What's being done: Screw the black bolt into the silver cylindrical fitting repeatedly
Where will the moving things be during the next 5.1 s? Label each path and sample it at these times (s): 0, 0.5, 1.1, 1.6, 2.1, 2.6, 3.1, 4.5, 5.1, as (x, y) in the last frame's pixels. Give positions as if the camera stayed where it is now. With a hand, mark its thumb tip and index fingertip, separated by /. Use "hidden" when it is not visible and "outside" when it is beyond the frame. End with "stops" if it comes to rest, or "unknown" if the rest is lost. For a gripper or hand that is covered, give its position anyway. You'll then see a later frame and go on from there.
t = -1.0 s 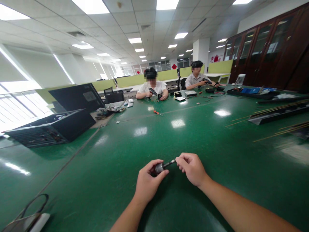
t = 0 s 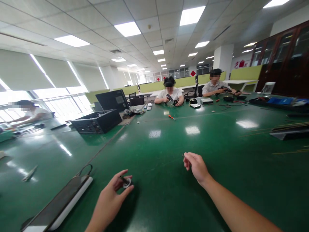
silver cylindrical fitting with black threaded bolt: (127, 183) (97, 220) (97, 220) (97, 220) (94, 218) (158, 171) (171, 170) stops
small silver nut: (183, 155) (170, 176) (122, 196) (86, 209) (131, 185) (165, 166) (184, 169) (182, 171) (182, 171)
left hand: (133, 185)/(129, 171) (117, 216)/(113, 200) (125, 198)/(122, 184) (88, 210)/(87, 203) (104, 223)/(100, 210) (162, 176)/(161, 169) (175, 176)/(173, 168) (177, 177)/(175, 170) (177, 177)/(175, 171)
right hand: (185, 153)/(185, 163) (171, 176)/(169, 184) (172, 195)/(164, 194) (171, 200)/(166, 195) (172, 202)/(166, 196) (186, 170)/(180, 156) (185, 174)/(176, 165) (178, 174)/(176, 174) (178, 175)/(177, 175)

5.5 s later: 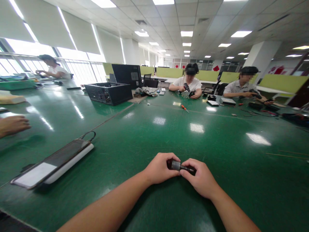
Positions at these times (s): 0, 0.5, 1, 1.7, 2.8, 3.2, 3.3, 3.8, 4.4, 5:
right hand: (182, 171)/(181, 171) (183, 171)/(181, 171) (182, 170)/(181, 171) (183, 170)/(184, 172) (183, 168)/(187, 174) (182, 169)/(186, 174) (181, 170)/(186, 175) (181, 170)/(185, 175) (182, 171)/(185, 175) (180, 169)/(183, 173)

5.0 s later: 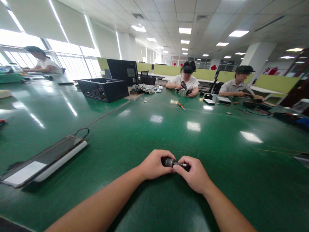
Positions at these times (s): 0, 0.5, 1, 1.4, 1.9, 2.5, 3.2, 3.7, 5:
small silver nut: (184, 165) (185, 161) (184, 159) (185, 159) hidden hidden (182, 163) (183, 161) (178, 158)
left hand: (174, 171)/(176, 163) (177, 165)/(176, 159) (176, 164)/(175, 159) (176, 164)/(176, 159) (177, 164)/(176, 159) (177, 165)/(176, 159) (176, 172)/(178, 164) (177, 174)/(180, 165) (177, 170)/(179, 159)
right hand: (175, 166)/(178, 170) (178, 161)/(179, 167) (180, 159)/(182, 166) (180, 159)/(182, 165) (183, 157)/(184, 164) (183, 157)/(185, 165) (177, 166)/(180, 171) (177, 164)/(181, 171) (177, 160)/(176, 166)

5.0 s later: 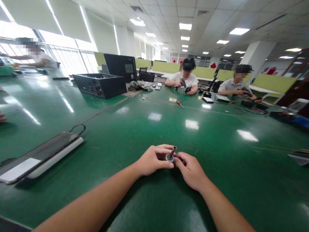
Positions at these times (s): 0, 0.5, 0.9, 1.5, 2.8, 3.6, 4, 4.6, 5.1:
silver cylindrical fitting with black threaded bolt: (170, 157) (81, 168) (70, 180) (70, 180) (70, 180) (142, 155) (169, 151) (170, 154) (171, 154)
small silver nut: (176, 155) (173, 156) (164, 167) (136, 183) (68, 168) (142, 145) (178, 151) (179, 157) (180, 157)
left hand: (174, 167)/(176, 156) (91, 171)/(92, 161) (98, 195)/(99, 181) (137, 187)/(137, 180) (73, 171)/(71, 166) (150, 162)/(150, 152) (170, 158)/(172, 148) (171, 160)/(175, 151) (172, 161)/(175, 153)
right hand: (175, 157)/(173, 163) (173, 158)/(173, 165) (165, 173)/(162, 176) (153, 200)/(151, 193) (160, 191)/(155, 185) (174, 170)/(171, 164) (184, 160)/(185, 143) (178, 162)/(175, 154) (178, 159)/(176, 158)

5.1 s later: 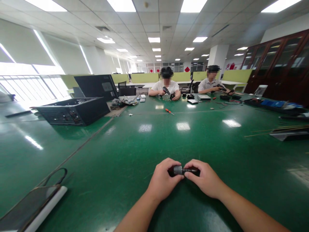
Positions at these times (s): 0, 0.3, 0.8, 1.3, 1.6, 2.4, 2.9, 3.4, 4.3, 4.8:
small silver nut: (188, 170) (188, 171) (189, 169) (192, 168) (192, 167) (193, 166) (193, 166) (193, 167) (196, 172) (193, 168)
right hand: (187, 173)/(184, 172) (187, 174)/(184, 172) (188, 173)/(186, 171) (190, 171)/(188, 170) (191, 171)/(189, 170) (191, 168)/(190, 168) (191, 169)/(190, 169) (191, 169)/(190, 169) (190, 174)/(189, 177) (190, 173)/(186, 168)

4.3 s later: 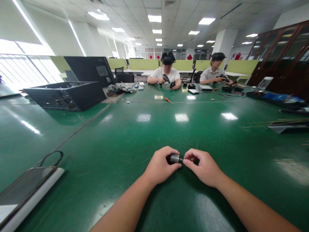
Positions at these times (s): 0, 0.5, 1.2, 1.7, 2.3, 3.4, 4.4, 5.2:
silver cylindrical fitting with black threaded bolt: (175, 159) (174, 156) (176, 157) (178, 158) (177, 160) (161, 145) outside outside
small silver nut: (191, 159) (189, 155) (188, 157) hidden hidden (186, 149) (176, 194) (24, 223)
left hand: (179, 166)/(180, 157) (179, 162)/(178, 154) (180, 163)/(180, 155) (182, 165)/(182, 156) (181, 166)/(181, 158) (166, 147)/(160, 141) outside/(131, 211) outside/(31, 220)
right hand: (185, 161)/(184, 163) (186, 160)/(182, 155) (184, 160)/(181, 159) (183, 161)/(181, 165) (182, 161)/(182, 167) (187, 148)/(190, 159) (181, 200)/(174, 196) (180, 191)/(172, 185)

